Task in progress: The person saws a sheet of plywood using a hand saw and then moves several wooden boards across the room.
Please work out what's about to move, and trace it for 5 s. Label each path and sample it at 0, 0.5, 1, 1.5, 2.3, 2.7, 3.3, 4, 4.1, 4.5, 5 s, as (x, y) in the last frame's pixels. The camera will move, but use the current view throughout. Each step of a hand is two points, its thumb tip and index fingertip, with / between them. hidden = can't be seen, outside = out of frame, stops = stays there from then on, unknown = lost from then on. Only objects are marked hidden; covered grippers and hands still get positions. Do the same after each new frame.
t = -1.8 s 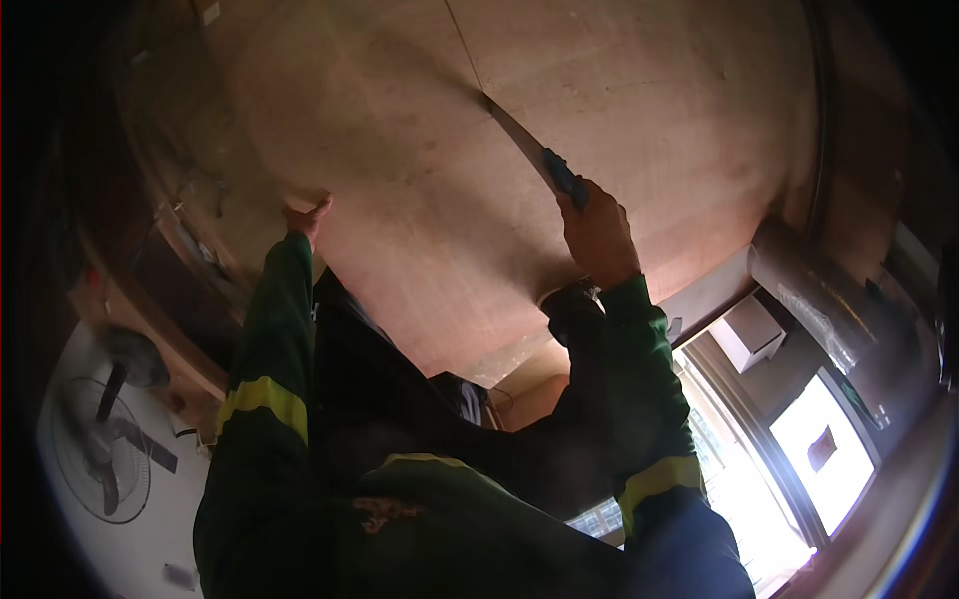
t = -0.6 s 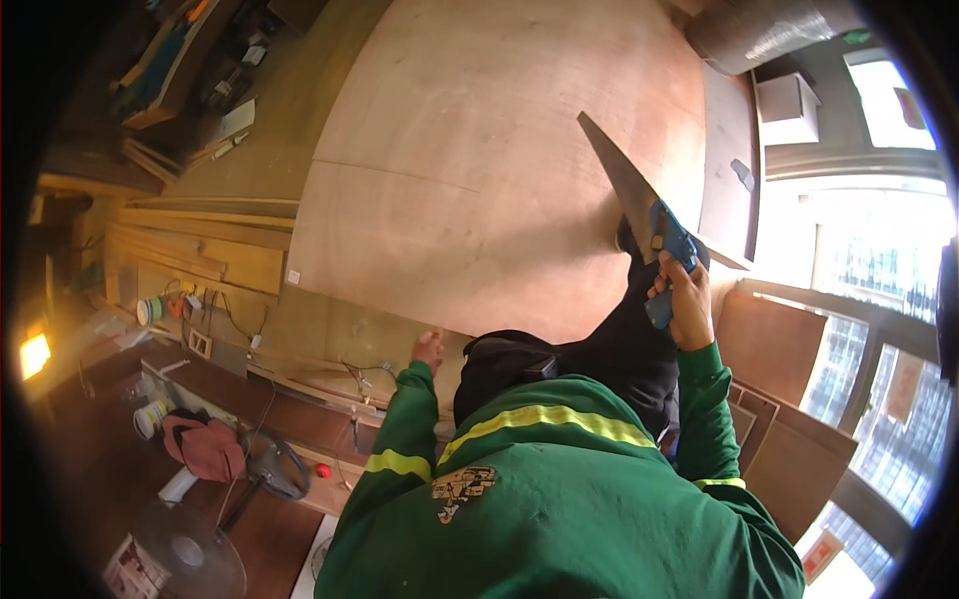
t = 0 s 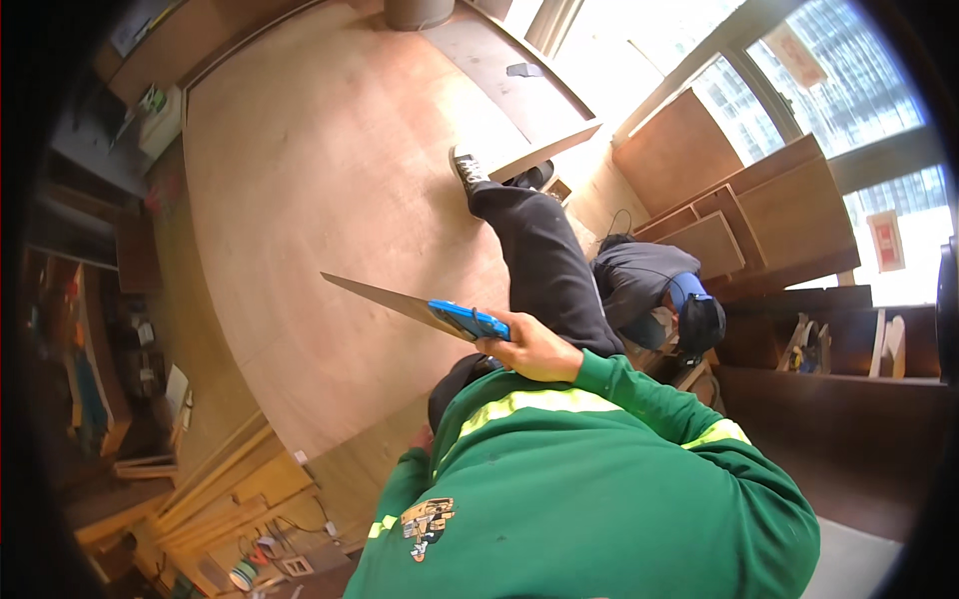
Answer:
hand saw with blue handle: (424, 311) (473, 255) (657, 118) (668, 163) (640, 79) (631, 106) (615, 123) (608, 86) (615, 86) (649, 96) (647, 64)
left hand: (421, 418)/(425, 427) (392, 455)/(407, 461) (389, 343)/(391, 354) (352, 381)/(352, 388) (441, 376)/(439, 385) (524, 353)/(522, 362) (488, 348)/(492, 353) (522, 361)/(519, 366) (507, 363)/(502, 369) (458, 345)/(453, 355) (476, 419)/(471, 432)
right hand: (480, 345)/(472, 334) (532, 301)/(525, 289) (698, 183)/(700, 198) (699, 218)/(699, 232) (692, 124)/(693, 133) (678, 136)/(679, 143) (671, 150)/(677, 158) (659, 109)/(658, 116) (663, 113)/(663, 120) (695, 134)/(697, 141) (688, 100)/(690, 107)

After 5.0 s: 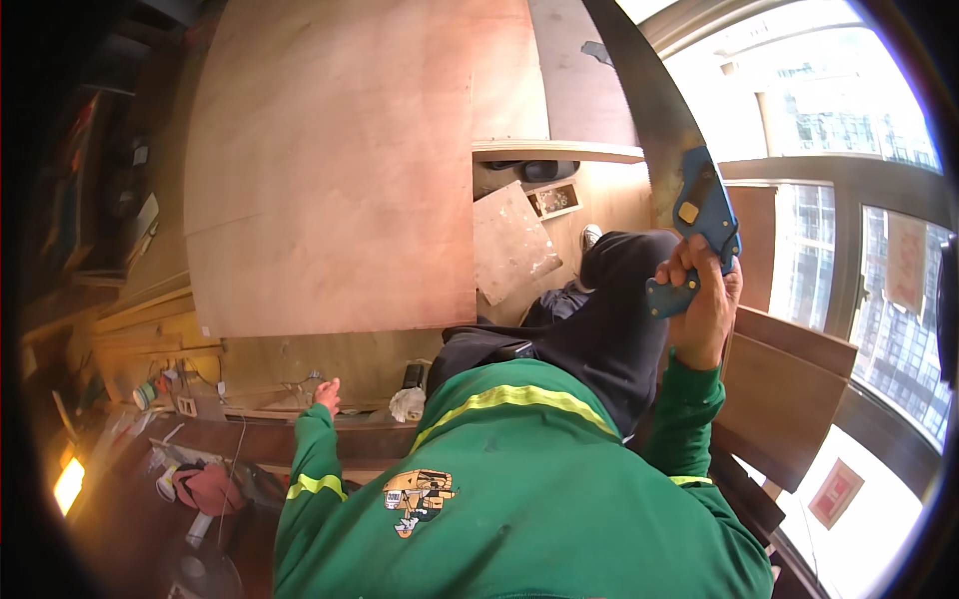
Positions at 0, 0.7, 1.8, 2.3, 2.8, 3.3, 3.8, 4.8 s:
hand saw with blue handle: (682, 147) (611, 96) (593, 107) (564, 134) (413, 157) (334, 173) (366, 157) (331, 193)
left hand: (336, 376)/(331, 382) (456, 394)/(451, 389) (520, 255)/(521, 251) (468, 333)/(461, 319) (457, 290)/(485, 296) (420, 335)/(433, 354) (417, 351)/(421, 339) (394, 326)/(403, 337)
right hand: (701, 241)/(695, 251) (671, 127)/(664, 133) (658, 123)/(666, 129) (619, 139)/(627, 143) (455, 156)/(448, 149) (362, 170)/(369, 166) (408, 150)/(416, 151) (362, 185)/(356, 177)

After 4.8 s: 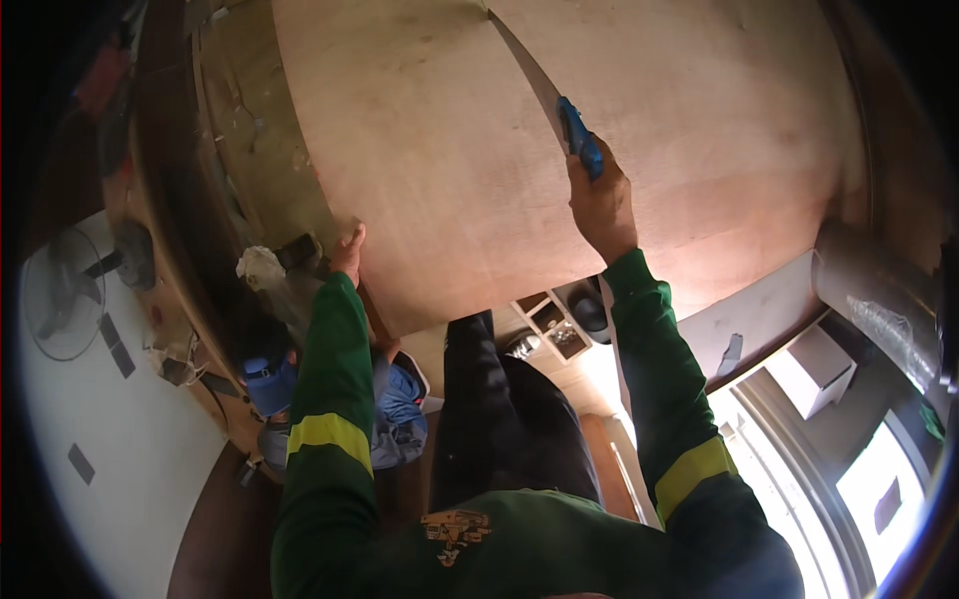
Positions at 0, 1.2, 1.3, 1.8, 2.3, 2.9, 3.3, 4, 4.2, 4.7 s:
hand saw with blue handle: (551, 102) (515, 40) (520, 58) (511, 35) (508, 30) (510, 37) (539, 74) (519, 34) (549, 107) (544, 100)
left hand: (359, 222)/(349, 231) (372, 239)/(354, 245) (374, 241)/(356, 247) (374, 239)/(353, 242) (375, 239)/(357, 242) (374, 237)/(357, 245) (376, 239)/(360, 242) (375, 231)/(369, 241) (368, 242)/(361, 250) (370, 241)/(362, 248)
right hand: (577, 158)/(585, 139) (529, 75)/(536, 64) (539, 94)/(548, 81) (528, 66)/(535, 59) (523, 62)/(531, 52) (527, 72)/(535, 65) (557, 120)/(564, 104) (523, 58)/(531, 51) (572, 161)/(581, 141) (567, 152)/(576, 132)

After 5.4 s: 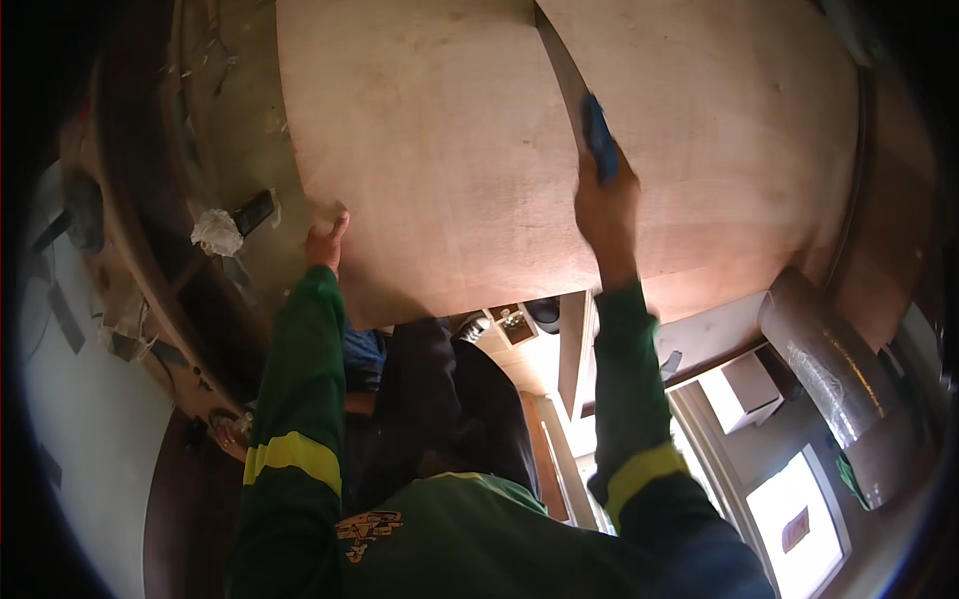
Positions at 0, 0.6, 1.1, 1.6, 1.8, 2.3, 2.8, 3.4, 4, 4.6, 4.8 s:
hand saw with blue handle: (577, 97) (572, 60) (570, 103) (578, 135) (555, 62) (558, 50) (563, 52) (552, 64) (545, 74) (568, 138) (563, 126)
right hand: (582, 154)/(591, 138) (573, 110)/(579, 100) (578, 156)/(589, 135) (586, 202)/(596, 180) (558, 106)/(565, 95) (559, 93)/(565, 85) (561, 95)/(571, 83) (551, 115)/(562, 102) (556, 125)/(567, 110) (574, 195)/(585, 174) (574, 188)/(587, 165)

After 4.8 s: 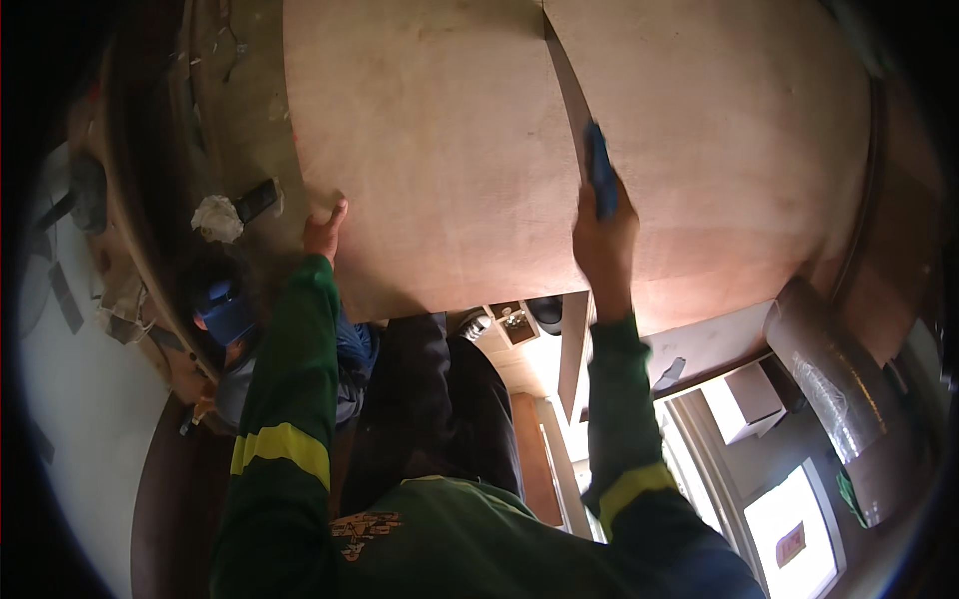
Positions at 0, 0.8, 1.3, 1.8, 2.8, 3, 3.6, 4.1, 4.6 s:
hand saw with blue handle: (581, 120) (587, 146) (597, 156) (571, 61) (584, 73) (571, 67) (575, 71) (577, 52) (575, 72)
left hand: (348, 198)/(334, 199) (356, 230)/(351, 228) (363, 230)/(360, 232) (356, 234)/(356, 239) (368, 234)/(355, 241) stops
right hand: (590, 184)/(604, 162) (595, 207)/(602, 189) (599, 215)/(611, 196) (575, 102)/(581, 96) (581, 120)/(593, 107) (575, 112)/(586, 100) (577, 118)/(589, 105) (571, 88)/(581, 80) (578, 124)/(588, 110)

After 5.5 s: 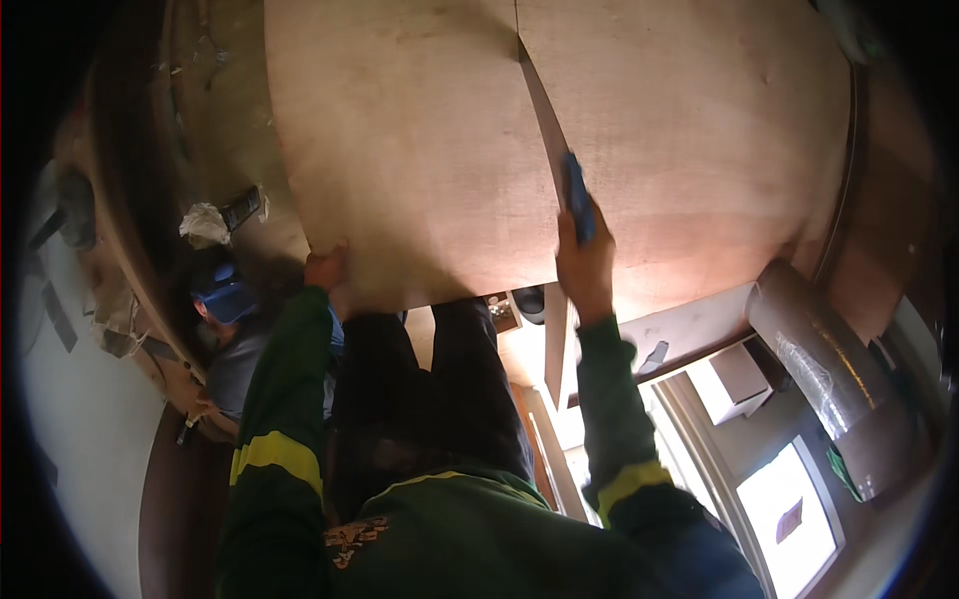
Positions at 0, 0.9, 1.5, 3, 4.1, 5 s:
hand saw with blue handle: (557, 150) (554, 80) (553, 76) (567, 203) (553, 157) (551, 130)
right hand: (564, 206)/(578, 184) (551, 131)/(564, 116) (552, 126)/(563, 112) (572, 264)/(585, 240) (558, 214)/(570, 194) (555, 185)/(565, 170)

